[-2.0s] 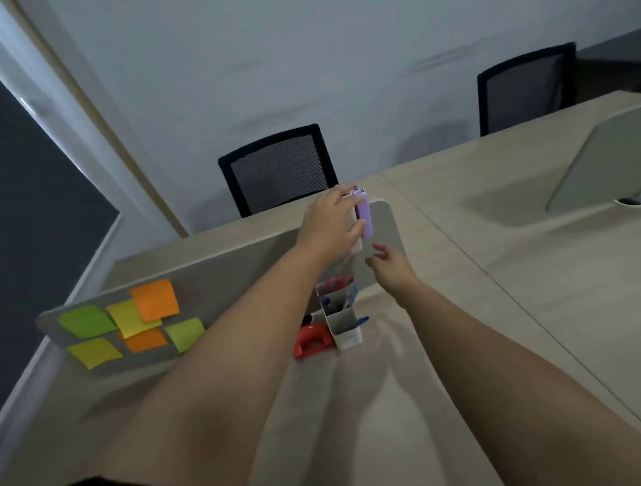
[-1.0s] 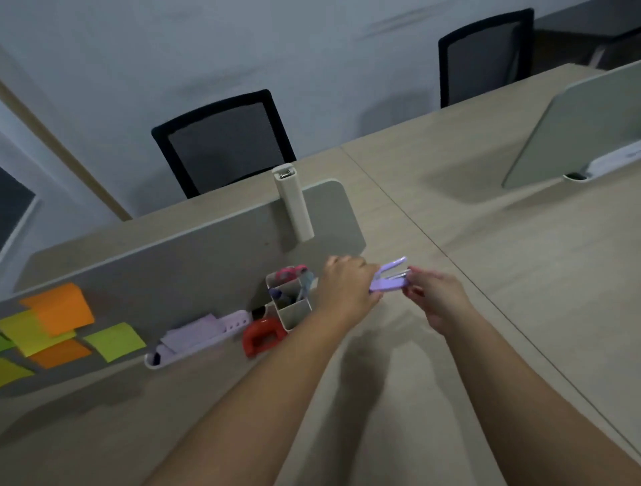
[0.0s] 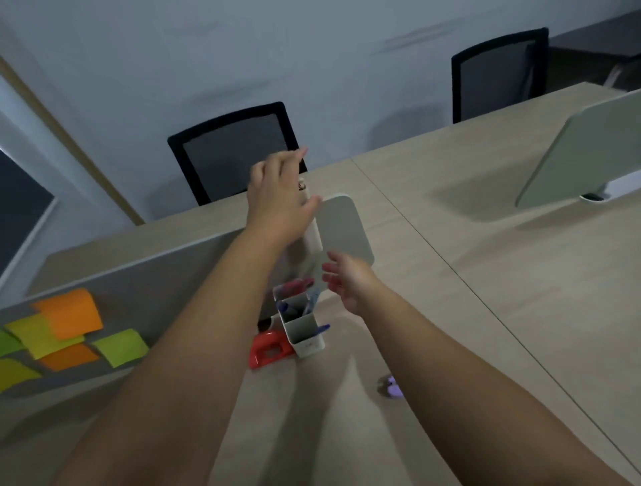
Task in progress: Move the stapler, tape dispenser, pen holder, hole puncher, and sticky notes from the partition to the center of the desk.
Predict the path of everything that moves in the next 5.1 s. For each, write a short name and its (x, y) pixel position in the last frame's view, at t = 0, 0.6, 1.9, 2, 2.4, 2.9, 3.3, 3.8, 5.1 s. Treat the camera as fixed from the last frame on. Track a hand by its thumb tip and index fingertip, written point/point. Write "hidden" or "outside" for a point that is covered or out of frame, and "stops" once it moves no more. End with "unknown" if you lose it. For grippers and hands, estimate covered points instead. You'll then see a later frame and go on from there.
white stapler: (309, 220) (370, 255) (416, 437) stops
white pen holder with stationery: (299, 319) (299, 319) (299, 319) (299, 319) (290, 319) (338, 308) (466, 327) (483, 347) (478, 345)
red hole puncher: (269, 349) (269, 349) (269, 349) (269, 349) (269, 349) (269, 349) (269, 349) (269, 349) (286, 350)
left hand: (315, 193)/(301, 150) (359, 285)/(345, 246) (326, 412)/(310, 381) (307, 388)/(292, 365) (289, 340)/(289, 330) (331, 341)/(327, 313) (458, 362)/(449, 328) (480, 380)/(460, 351) (265, 367)/(264, 358)
right hand: (328, 256)/(320, 261) (409, 244)/(407, 238) (370, 374)/(359, 368) (353, 359)/(345, 352) (314, 329)/(308, 322) (364, 328)/(357, 311) (497, 355)/(487, 330) (521, 373)/(525, 343) (301, 357)/(296, 347)

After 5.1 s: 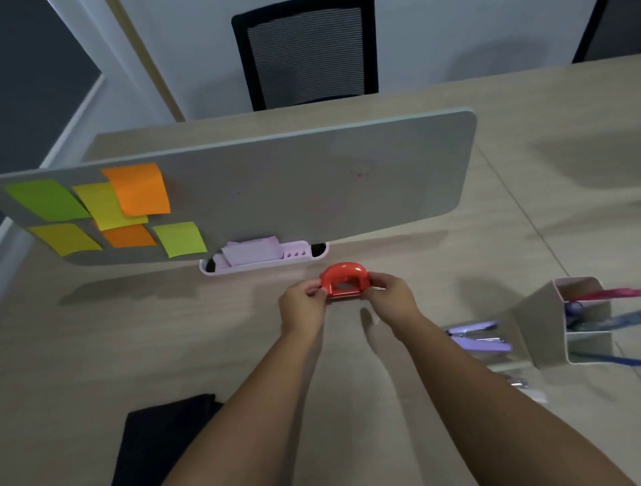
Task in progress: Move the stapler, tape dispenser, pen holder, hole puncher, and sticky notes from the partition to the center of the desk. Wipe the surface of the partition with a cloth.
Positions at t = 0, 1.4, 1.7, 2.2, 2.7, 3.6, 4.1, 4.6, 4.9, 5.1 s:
red hole puncher: (345, 280) (443, 306) stops
lilac note pad: (251, 251) (251, 251) (254, 251) (294, 279) (406, 375) (399, 366) (418, 358) stops
black cloth: (160, 437) (160, 437) (160, 437) (160, 437) (160, 437) (160, 437) (160, 437) (161, 479) outside (155, 452)
left hand: (323, 291)/(322, 282) (241, 260)/(233, 257) (236, 261)/(235, 255) (270, 285)/(262, 283) (385, 382)/(382, 377) (372, 374)/(377, 376) (233, 374)/(236, 375) (171, 409)/(175, 397) (163, 424)/(163, 423) (173, 395)/(171, 405)
right hand: (365, 290)/(359, 279) (297, 260)/(299, 248) (274, 257)/(277, 249) (314, 268)/(314, 268) (435, 362)/(435, 359) (434, 353)/(426, 344) (295, 345)/(285, 341) (188, 414)/(206, 392) (186, 428)/(193, 416) (198, 387)/(192, 383)

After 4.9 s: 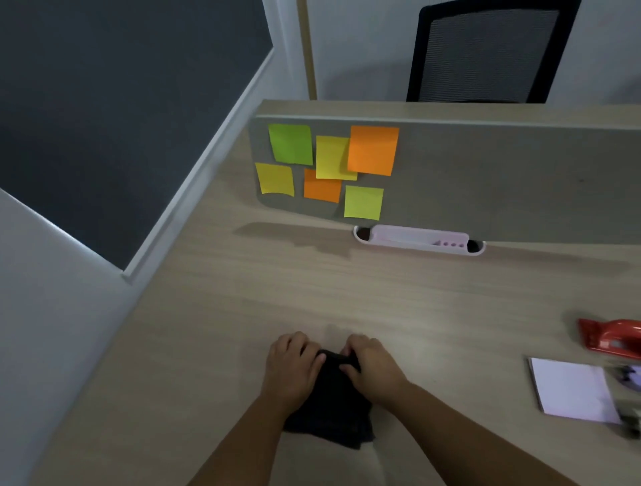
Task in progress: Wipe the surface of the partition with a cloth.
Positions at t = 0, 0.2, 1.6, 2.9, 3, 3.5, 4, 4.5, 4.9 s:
black cloth: (332, 400) (347, 376) (476, 180) (566, 202) (558, 228) (601, 212) (629, 200) (461, 148) (626, 155)
left hand: (321, 354)/(315, 353) (341, 332)/(331, 340) (404, 117)/(408, 112) (532, 120)/(522, 124) (540, 120)/(531, 123) (559, 120)/(554, 123) (539, 119)/(530, 119) (437, 123)/(438, 109) (406, 133)/(405, 111)
right hand: (343, 364)/(347, 356) (365, 332)/(365, 327) (446, 172)/(463, 142) (580, 206)/(546, 184) (576, 229)/(538, 215) (625, 213)/(588, 196) outside/(625, 171) (484, 142)/(471, 113) (619, 144)/(607, 118)

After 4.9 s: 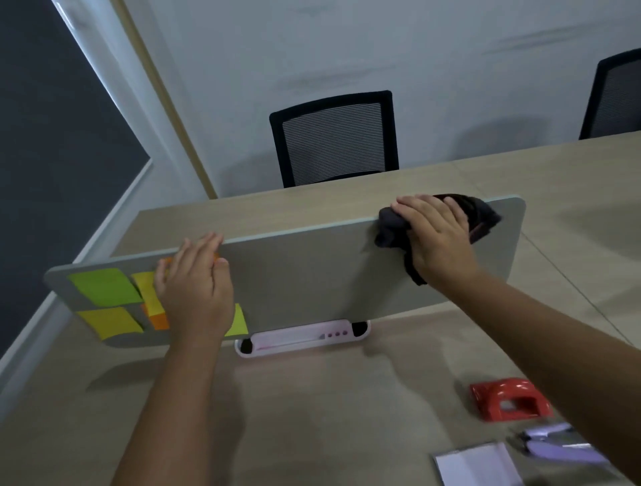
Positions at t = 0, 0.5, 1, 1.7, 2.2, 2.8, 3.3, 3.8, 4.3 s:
black cloth: (437, 226) (288, 247) (300, 277) (317, 319) (333, 314) (347, 317) (365, 324) (353, 329) (381, 364)
left hand: (215, 261)/(217, 235) (188, 272)/(193, 236) (187, 274)/(193, 236) (189, 274)/(191, 237) (193, 273)/(191, 238) (193, 275)/(191, 238) (195, 274)/(193, 238) (199, 271)/(195, 238) (204, 282)/(196, 243)
right hand: (416, 227)/(399, 206) (284, 262)/(251, 235) (308, 296)/(268, 277) (308, 329)/(290, 320) (330, 333)/(301, 321) (342, 332)/(324, 321) (348, 336)/(342, 334) (341, 349)/(332, 347) (362, 342)/(352, 336)

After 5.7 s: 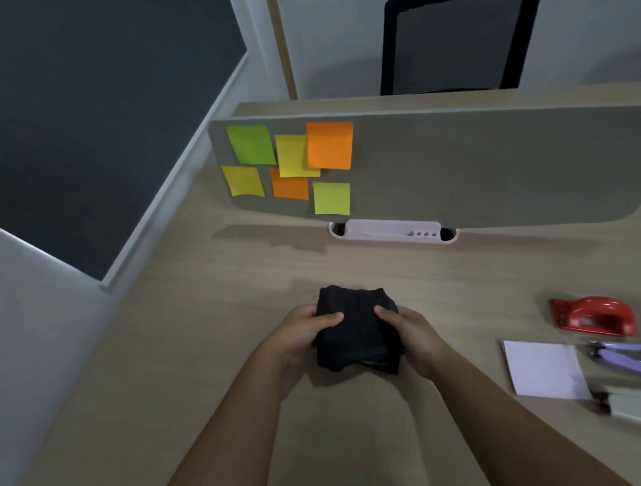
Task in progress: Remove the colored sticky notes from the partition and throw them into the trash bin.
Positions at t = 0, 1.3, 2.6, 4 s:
black cloth: (357, 329) (297, 367) (293, 371) (295, 356)
left hand: (343, 315)/(346, 310) (269, 362)/(265, 348) (278, 397)/(277, 390) (287, 301)/(279, 278)
right hand: (373, 306)/(367, 307) (315, 360)/(328, 341) (320, 347)/(326, 332) (329, 279)/(338, 258)

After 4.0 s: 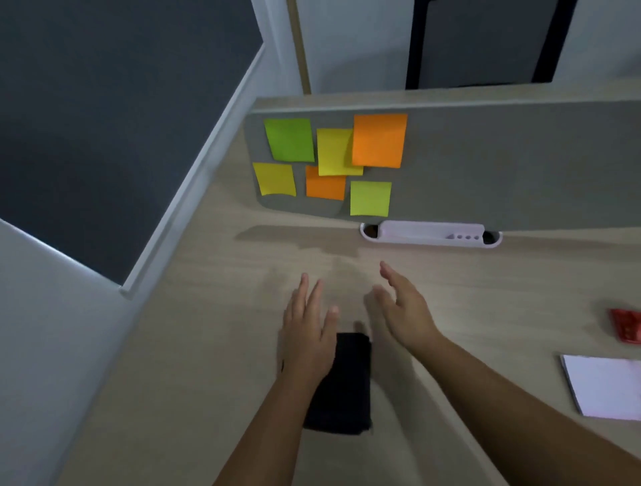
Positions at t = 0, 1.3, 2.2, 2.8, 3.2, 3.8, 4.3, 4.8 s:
yellow and green sticky notes: (337, 151) (291, 139) (278, 179) (267, 212) (248, 302) outside outside outside
orange and lime sticky notes: (379, 140) (355, 237) (323, 193) (327, 192) (304, 275) outside outside outside
left hand: (331, 307)/(319, 281) (287, 136)/(281, 143) (278, 174)/(274, 181) (262, 213)/(259, 217) (240, 305)/(242, 305) outside outside outside
right hand: (376, 283)/(383, 260) (366, 229)/(375, 216) (329, 189)/(331, 190) (335, 185)/(342, 186) (306, 278)/(309, 265) outside outside outside

